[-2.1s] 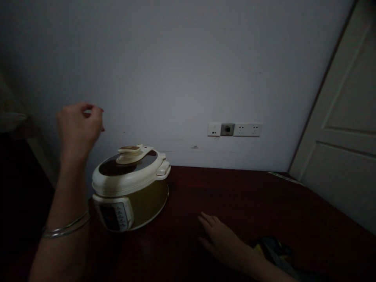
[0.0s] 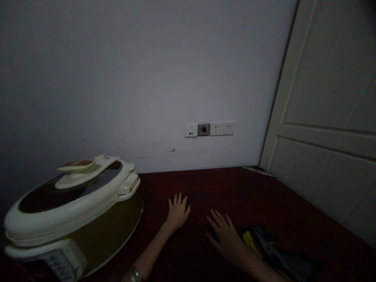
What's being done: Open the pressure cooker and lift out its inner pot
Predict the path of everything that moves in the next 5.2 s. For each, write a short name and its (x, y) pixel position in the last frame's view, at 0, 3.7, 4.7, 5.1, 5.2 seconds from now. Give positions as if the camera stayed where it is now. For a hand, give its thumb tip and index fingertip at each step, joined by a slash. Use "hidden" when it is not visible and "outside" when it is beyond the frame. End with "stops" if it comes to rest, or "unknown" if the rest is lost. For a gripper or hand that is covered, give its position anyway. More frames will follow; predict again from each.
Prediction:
cream and gold pressure cooker: (79, 231) (194, 190) (194, 193) stops
cream and brown cooker lid: (70, 190) (191, 165) stops
left hand: (189, 206)/(186, 197) (160, 161)/(157, 174) (159, 164)/(153, 174) (181, 138)/(181, 140) (193, 139)/(191, 141)
right hand: (206, 235)/(205, 217) (222, 155)/(221, 163) (221, 157)/(219, 168) (226, 155)/(223, 169) (229, 154)/(225, 166)

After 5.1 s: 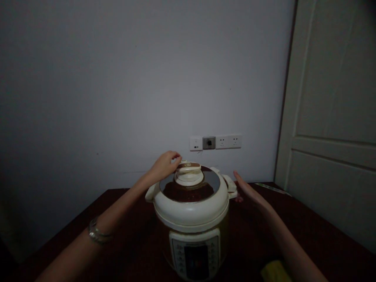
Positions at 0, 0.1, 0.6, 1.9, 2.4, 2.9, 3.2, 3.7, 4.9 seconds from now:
left hand: (180, 158)/(181, 159) (193, 159)/(191, 160) (202, 165)/(194, 167) (201, 166)/(196, 168) (200, 169)/(197, 168) (199, 170)/(199, 170) (199, 170)/(198, 170) (199, 168)/(201, 162) (158, 181)/(161, 184)
right hand: (232, 174)/(230, 191) (235, 173)/(232, 188) (241, 170)/(236, 182) (227, 178)/(234, 188) (230, 178)/(234, 188) (237, 188)/(237, 190) (236, 185)/(238, 190) (237, 179)/(240, 187) (177, 166)/(180, 163)

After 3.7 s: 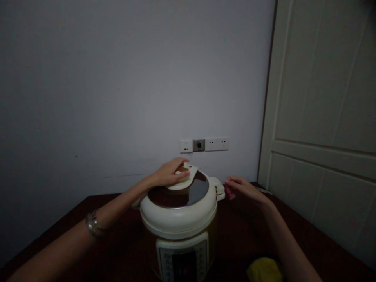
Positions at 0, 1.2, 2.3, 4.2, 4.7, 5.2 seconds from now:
cream and gold pressure cooker: (180, 235) (183, 232) (181, 232) (181, 227) stops
cream and brown cooker lid: (179, 194) (179, 195) (178, 185) hidden hidden hidden
left hand: (189, 171)/(190, 165) (146, 186)/(149, 188) (149, 187)/(150, 193) (146, 186)/(148, 194) stops
right hand: (225, 181)/(227, 189) (166, 170)/(169, 166) (170, 165)/(169, 162) unknown

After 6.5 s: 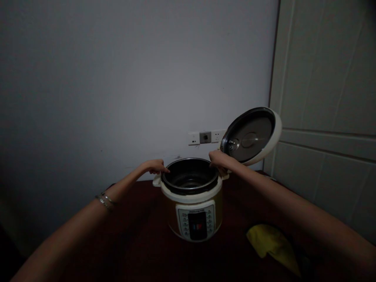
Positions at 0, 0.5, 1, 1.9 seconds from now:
copper-colored inner pot with black lining: (190, 178) (190, 177) (190, 175) (176, 148)
left hand: (170, 174)/(160, 174) (168, 172)/(160, 173) (168, 168)/(159, 169) (152, 136)/(143, 137)
right hand: (211, 167)/(212, 162) (213, 166)/(212, 165) (212, 163)/(212, 162) (199, 129)/(201, 129)

